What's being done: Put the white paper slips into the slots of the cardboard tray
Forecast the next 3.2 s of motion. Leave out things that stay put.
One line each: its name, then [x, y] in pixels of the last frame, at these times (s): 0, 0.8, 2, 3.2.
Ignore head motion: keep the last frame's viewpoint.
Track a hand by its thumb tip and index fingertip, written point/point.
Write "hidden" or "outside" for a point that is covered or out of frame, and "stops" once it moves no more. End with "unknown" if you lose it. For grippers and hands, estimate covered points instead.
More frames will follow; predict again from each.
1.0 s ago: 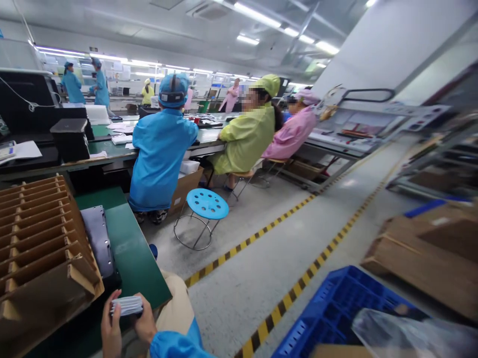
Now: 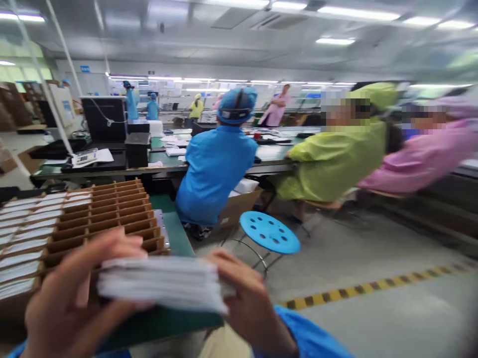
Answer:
stack of white paper slips: [161, 282] [51, 194] [70, 197] [76, 206]
left hand: [133, 301]/[110, 233] [25, 189]/[25, 181] [60, 193]/[60, 189] [71, 211]/[70, 216]
right hand: [196, 277]/[187, 280] [68, 204]/[67, 200] [74, 195]/[75, 185] [82, 210]/[81, 213]

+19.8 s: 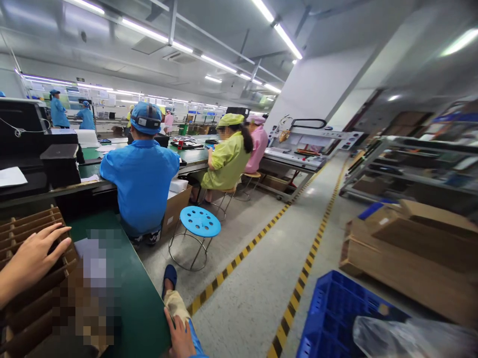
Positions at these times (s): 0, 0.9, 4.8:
left hand: [66, 240]/[68, 230] [53, 223]/[53, 217] [46, 242]/[38, 243]

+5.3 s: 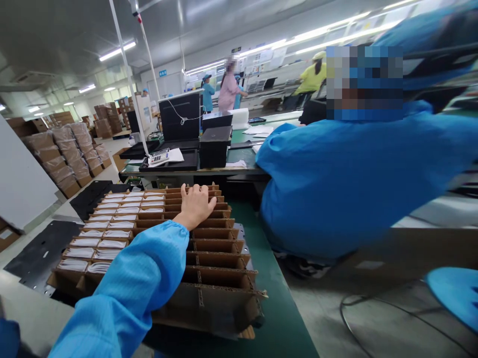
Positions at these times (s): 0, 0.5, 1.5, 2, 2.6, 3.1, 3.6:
left hand: [215, 198]/[206, 196] [220, 190]/[213, 193] [225, 192]/[219, 194] [224, 192]/[220, 195] [223, 193]/[219, 195] [224, 191]/[218, 191] [220, 190]/[213, 190]

